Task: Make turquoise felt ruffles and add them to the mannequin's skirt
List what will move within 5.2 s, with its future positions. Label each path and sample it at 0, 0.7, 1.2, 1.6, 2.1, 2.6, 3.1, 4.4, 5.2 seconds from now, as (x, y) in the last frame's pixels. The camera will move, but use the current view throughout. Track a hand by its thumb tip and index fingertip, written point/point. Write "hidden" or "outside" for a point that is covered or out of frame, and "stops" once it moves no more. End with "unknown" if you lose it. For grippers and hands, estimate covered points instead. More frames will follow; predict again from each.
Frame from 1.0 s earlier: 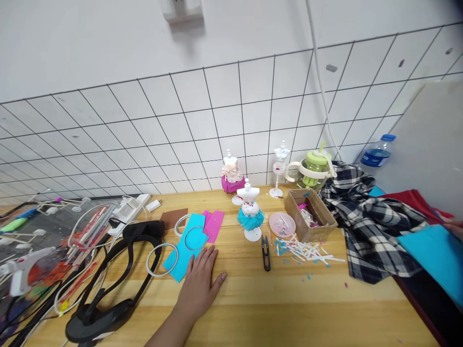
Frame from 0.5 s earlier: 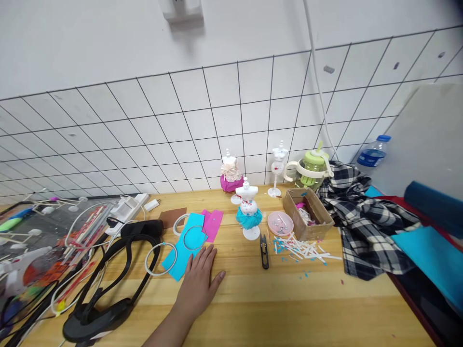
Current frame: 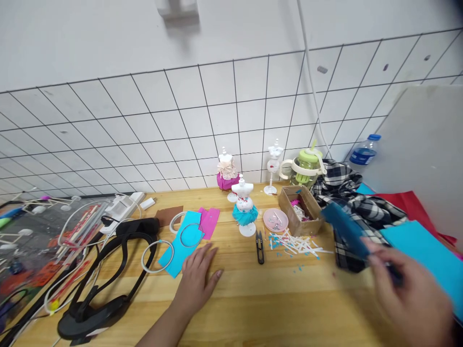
dark teal fabric: (349, 231) (251, 293) (231, 316) (230, 307) (230, 311) (240, 307) (237, 319) (223, 314) (232, 315)
black thread snips: (260, 248) (260, 248) (260, 248) (260, 248) (260, 248) (260, 248) (260, 248) (276, 251) (266, 295)
left hand: (220, 272)/(219, 252) (234, 278)/(239, 271) (235, 287)/(230, 283) (228, 280)/(231, 279) (225, 287)/(228, 279) (214, 289)/(212, 287) (202, 324)/(201, 293) (223, 305)/(233, 287) (230, 300)/(234, 282)
right hand: (371, 260)/(368, 256) (275, 344)/outside (323, 215)/(319, 209) (322, 211)/(321, 203) (250, 308)/(256, 256) (264, 288)/(262, 279) (264, 268)/(261, 267) (282, 257)/(277, 253) (269, 283)/(276, 315)

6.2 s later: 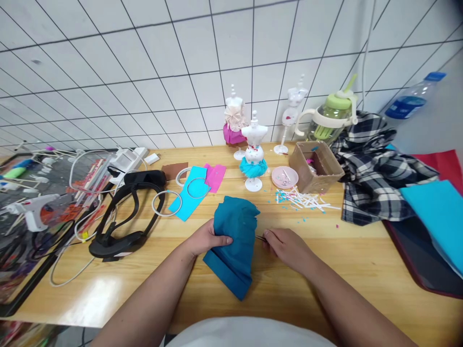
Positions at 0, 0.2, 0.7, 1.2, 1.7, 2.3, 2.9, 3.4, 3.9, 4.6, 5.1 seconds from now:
right hand: (265, 229)/(266, 249) (263, 228)/(262, 250) (261, 232)/(265, 252) (261, 233)/(264, 251) (263, 231)/(266, 249) (262, 232)/(267, 250) (260, 233)/(264, 251) (259, 233)/(262, 250) (260, 232)/(263, 248) (260, 233)/(264, 250) (256, 235)/(260, 253)

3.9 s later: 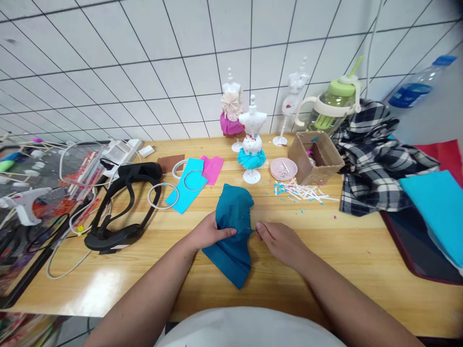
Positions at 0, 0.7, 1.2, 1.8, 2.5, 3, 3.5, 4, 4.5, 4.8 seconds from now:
black thread snips: (255, 229) (256, 231) (252, 233) (251, 231) (248, 232) (248, 232) (246, 232) (245, 232) hidden hidden
right hand: (258, 224)/(260, 239) (258, 224)/(262, 241) (254, 227)/(257, 244) (252, 227)/(254, 240) (249, 228)/(250, 240) (248, 229)/(251, 240) (247, 229)/(249, 239) stops

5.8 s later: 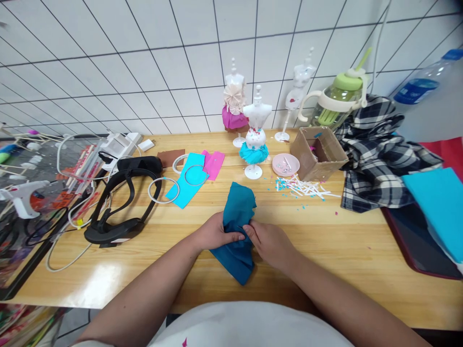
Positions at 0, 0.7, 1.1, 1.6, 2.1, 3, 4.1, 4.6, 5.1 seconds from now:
left hand: (245, 239)/(248, 219) (245, 239)/(246, 226) (246, 240)/(247, 227) (243, 230)/(247, 217) (235, 214)/(239, 225) (243, 229)/(248, 222) (239, 218)/(245, 213) (238, 223)/(247, 211) (239, 229)/(247, 213)

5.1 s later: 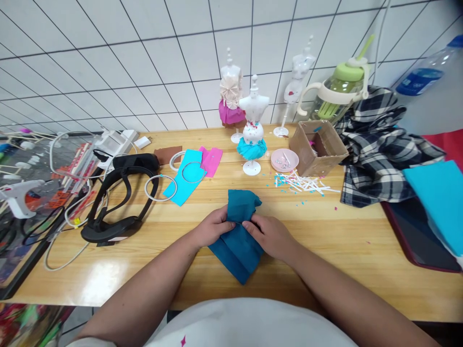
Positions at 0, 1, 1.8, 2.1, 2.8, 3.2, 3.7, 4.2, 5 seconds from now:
dark teal fabric: (238, 241) (238, 242) (239, 244) (238, 244) (241, 247) (240, 247) (241, 247) (241, 246) (249, 265)
black thread snips: (241, 224) (240, 227) (238, 229) (239, 230) (239, 232) (240, 232) (241, 229) (241, 227) (259, 214)
left hand: (237, 226)/(245, 209) (239, 227)/(247, 214) (240, 233)/(248, 223) (238, 233)/(247, 225) (239, 235)/(249, 226) (238, 237)/(246, 230) (242, 234)/(252, 220) (244, 234)/(250, 222) (246, 245)/(261, 243)
right hand: (244, 223)/(248, 231) (242, 225)/(248, 232) (240, 228)/(246, 232) (242, 229)/(248, 236) (241, 230)/(249, 237) (243, 231)/(252, 238) (240, 231)/(246, 232) (243, 226)/(249, 232) (262, 218)/(253, 211)

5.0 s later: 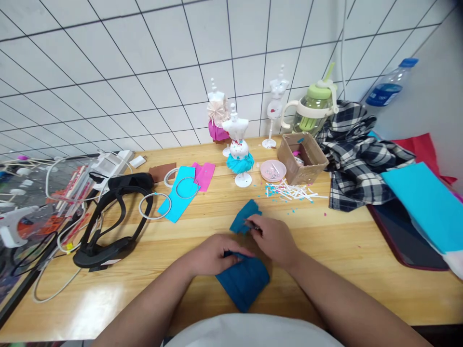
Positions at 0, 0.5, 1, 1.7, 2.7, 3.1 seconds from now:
dark teal fabric: (244, 280) (217, 227) (185, 199) stops
small dark teal fabric piece: (245, 217) (263, 201) (252, 235) (235, 219) (236, 256) (234, 250)
black thread snips: (252, 226) (286, 209) (260, 204) (266, 204) (255, 221) (241, 225)
left hand: (240, 259)/(255, 256) (211, 227)/(217, 221) (228, 226)/(238, 219) (231, 226)/(235, 213) (232, 230)/(233, 233) (229, 226)/(229, 229)
right hand: (255, 230)/(247, 224) (275, 205)/(274, 204) (251, 204)/(252, 211) (254, 207)/(253, 205) (247, 226)/(246, 216) (242, 232)/(242, 233)

